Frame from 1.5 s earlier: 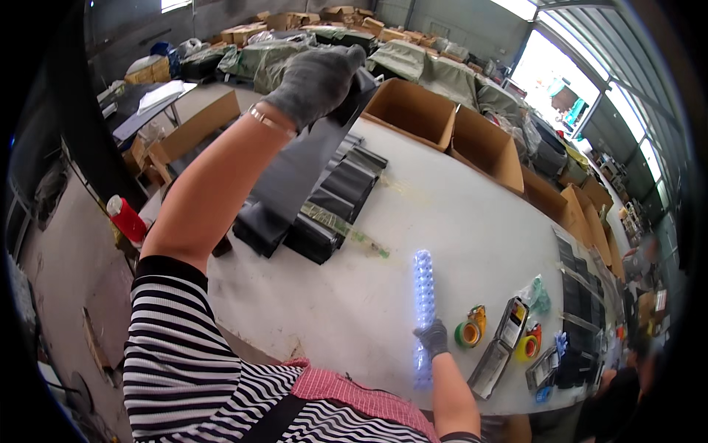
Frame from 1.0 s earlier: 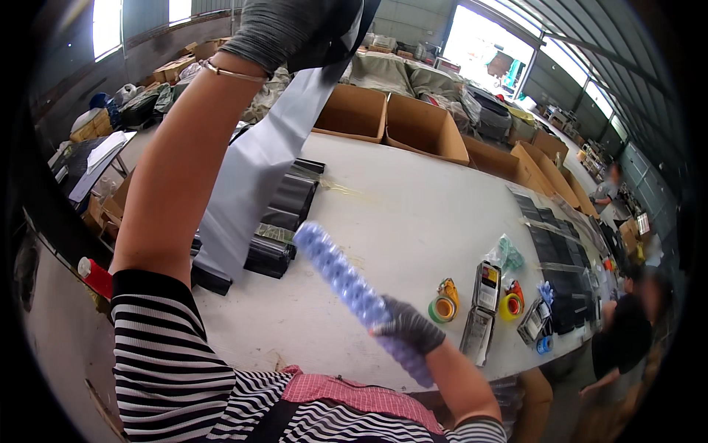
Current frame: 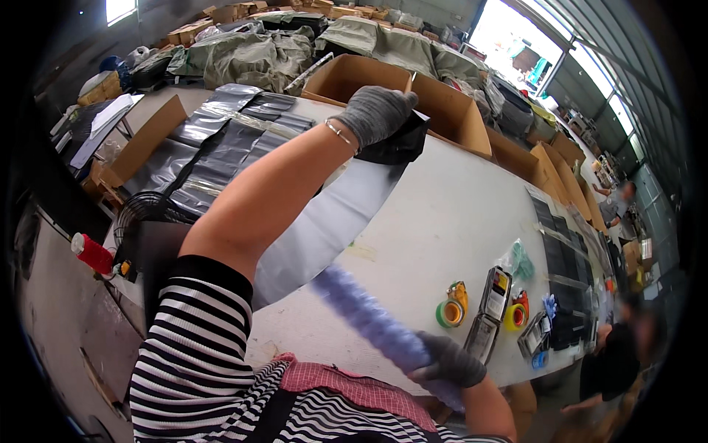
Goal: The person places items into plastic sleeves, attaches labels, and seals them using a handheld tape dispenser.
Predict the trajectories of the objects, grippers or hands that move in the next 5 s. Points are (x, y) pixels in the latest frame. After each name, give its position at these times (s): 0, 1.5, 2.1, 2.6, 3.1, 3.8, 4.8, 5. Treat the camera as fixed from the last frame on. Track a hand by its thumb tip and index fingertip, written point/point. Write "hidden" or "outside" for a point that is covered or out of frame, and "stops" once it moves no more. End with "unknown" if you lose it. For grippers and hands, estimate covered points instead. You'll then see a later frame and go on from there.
light blue bumpy rolled mat: (382, 330) (389, 351) (363, 366) (368, 368) (363, 328) (348, 356) hidden hidden
gray plastic mailing sleeve: (326, 227) (357, 253) (364, 256) (364, 253) (364, 222) (380, 264) (393, 261) (384, 270)
left hand: (400, 109)/(401, 106) (350, 318)/(357, 311) (352, 320)/(356, 317) (331, 327)/(321, 309) (360, 282)/(359, 279) (339, 333)/(339, 330) (353, 337)/(358, 336) (337, 344)/(340, 341)
right hand: (411, 379)/(404, 338) (389, 400)/(408, 372) (368, 407)/(383, 385) (374, 406)/(371, 393) (350, 327)/(364, 322) (372, 348)/(370, 346) (382, 330)/(382, 325) (398, 364)/(395, 362)

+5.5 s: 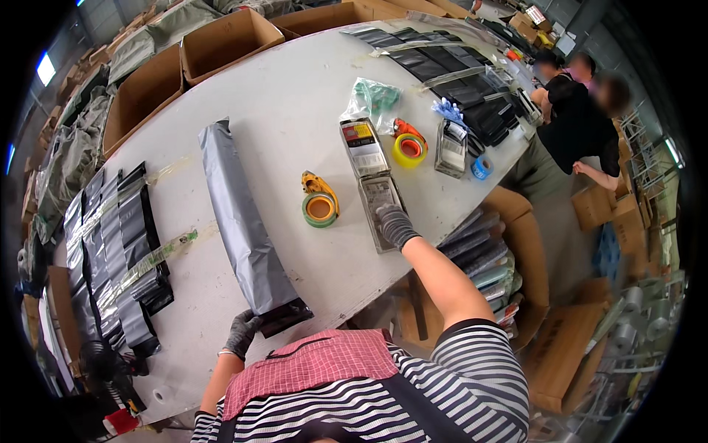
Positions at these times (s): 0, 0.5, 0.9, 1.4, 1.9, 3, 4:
gray plastic mailing sleeve: (243, 227) (239, 231) (243, 228) (244, 226) (238, 229) (237, 236) (243, 243)
small white and pink card: hidden hidden (364, 167) (337, 204) hidden hidden hidden
left hand: (260, 320)/(262, 313) (258, 322)/(258, 315) (261, 321)/(261, 316) (272, 325)/(273, 319) (277, 323)/(277, 318) (241, 293)/(243, 270) (249, 302)/(248, 300)
right hand: (380, 223)/(378, 215) (371, 168)/(372, 162) (368, 167)/(371, 165) (344, 203)/(343, 202) (290, 295)/(288, 293) (399, 354)/(403, 344) (267, 255)/(275, 257)

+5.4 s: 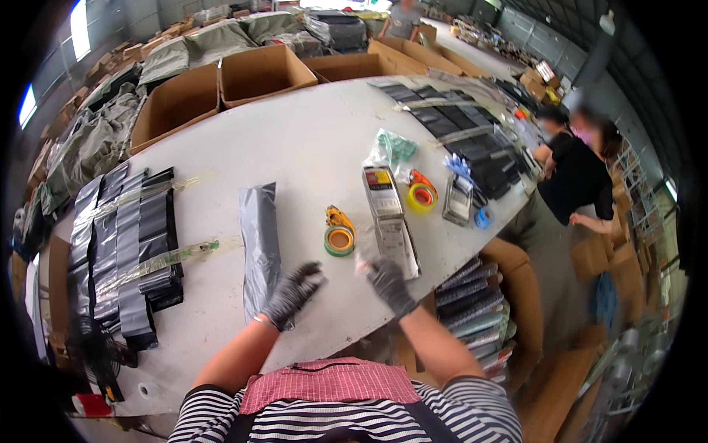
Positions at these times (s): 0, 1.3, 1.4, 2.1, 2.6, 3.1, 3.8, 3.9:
white shipping label: (367, 246) (276, 284) (289, 299) (297, 307) (294, 298) (264, 229) (256, 222) (254, 223)
left hand: (322, 282)/(319, 268) (261, 287)/(250, 275) (266, 293)/(259, 280) (288, 306)/(292, 304) (274, 289)/(278, 292) (246, 242)/(250, 236) (275, 217)/(262, 201) (277, 222)/(270, 204)
right hand: (362, 268)/(368, 268) (308, 313)/(307, 313) (308, 308)/(305, 310) (297, 309)/(299, 303) (339, 309)/(343, 307) (411, 354)/(422, 349) (365, 328)/(370, 321) (363, 312)/(368, 303)

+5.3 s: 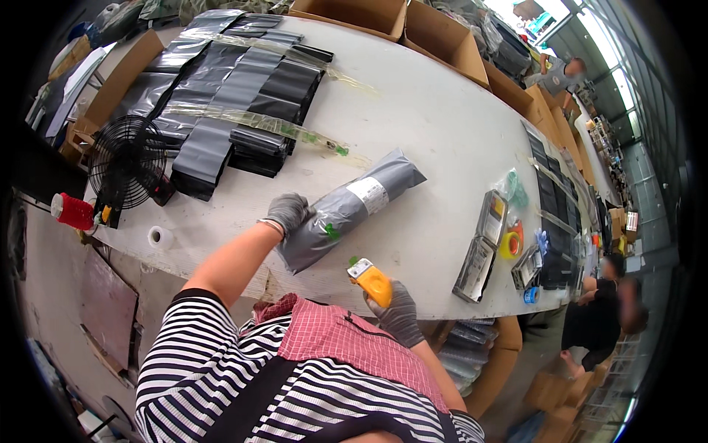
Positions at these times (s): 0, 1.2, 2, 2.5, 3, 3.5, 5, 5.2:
gray plastic mailing sleeve: (350, 208) (357, 192) (340, 179) (343, 171) (528, 341) hidden hidden hidden
orange tape dispenser with green tape: (372, 282) (372, 261) (363, 246) (409, 247) (415, 252) (420, 257) stops
white shipping label: (370, 194) hidden (368, 172) (352, 157) (509, 253) hidden hidden hidden
left hand: (313, 205)/(306, 205) (322, 224)/(315, 195) (308, 194)/(307, 192) (341, 203)/(332, 195) (430, 264)/(432, 260) (417, 293)/(420, 290) (352, 281)/(353, 277) (351, 282)/(351, 279)
right hand: (373, 301)/(387, 285) (372, 285)/(389, 254) (358, 237)/(363, 236) (409, 251)/(424, 241) (437, 341)/(433, 317) outside (486, 430)/(499, 415) (460, 348)/(465, 328)

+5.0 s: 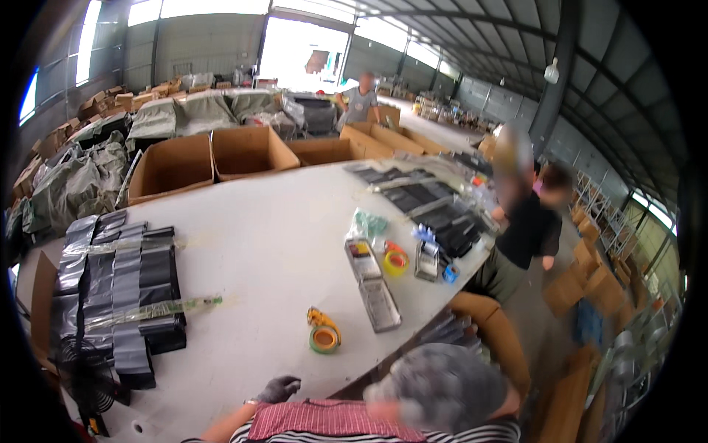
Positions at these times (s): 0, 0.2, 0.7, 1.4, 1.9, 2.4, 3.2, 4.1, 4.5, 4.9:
left hand: (285, 384)/(286, 382) (289, 385)/(289, 384) (288, 386)/(288, 384) (286, 387)/(287, 386) (285, 385)/(286, 384) (286, 387)/(287, 386) (323, 371)/(322, 364) (345, 341)/(341, 325) (345, 341)/(341, 325) (340, 345)/(340, 329)
right hand: (383, 401)/(351, 387) (370, 363)/(360, 349) (367, 385)/(362, 378) (368, 382)/(364, 378) (367, 383)/(364, 380) (353, 385)/(352, 385) (364, 404)/(362, 408) (394, 404)/(393, 409) (393, 407)/(393, 412) (388, 406)/(387, 410)

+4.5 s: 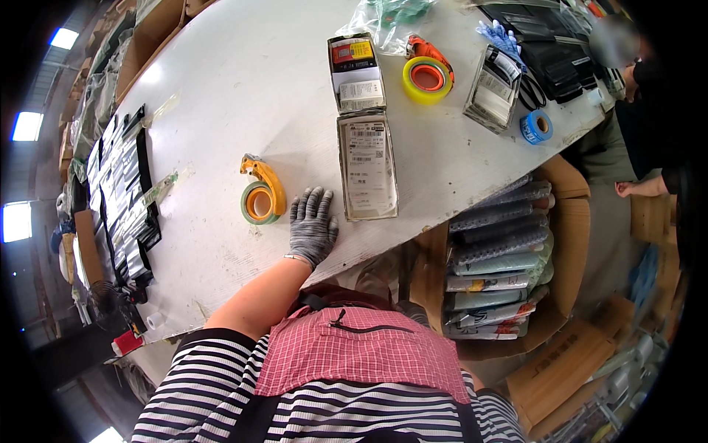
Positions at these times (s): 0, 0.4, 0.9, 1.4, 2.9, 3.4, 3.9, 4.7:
orange tape dispenser with green tape: (262, 193) (262, 193) (262, 193) (262, 193) (291, 169) stops
gray-purple bumpy rolled mat: hidden (507, 199) (507, 199) (520, 193) (284, 211) (213, 210) (230, 205) (169, 223)
left hand: (332, 220)/(329, 192) (328, 222)/(331, 196) (322, 223)/(329, 196) (323, 219)/(324, 192) (288, 194)/(285, 182) (144, 220)/(143, 215) (150, 211)/(152, 208) (143, 208)/(144, 205)
right hand: (395, 309)/(395, 310) (389, 305)/(390, 305) (416, 274)/(417, 269) (466, 194)/(472, 194) (349, 309)/(358, 263) (277, 241)/(278, 210) (282, 241)/(286, 212) (225, 250)/(230, 226)

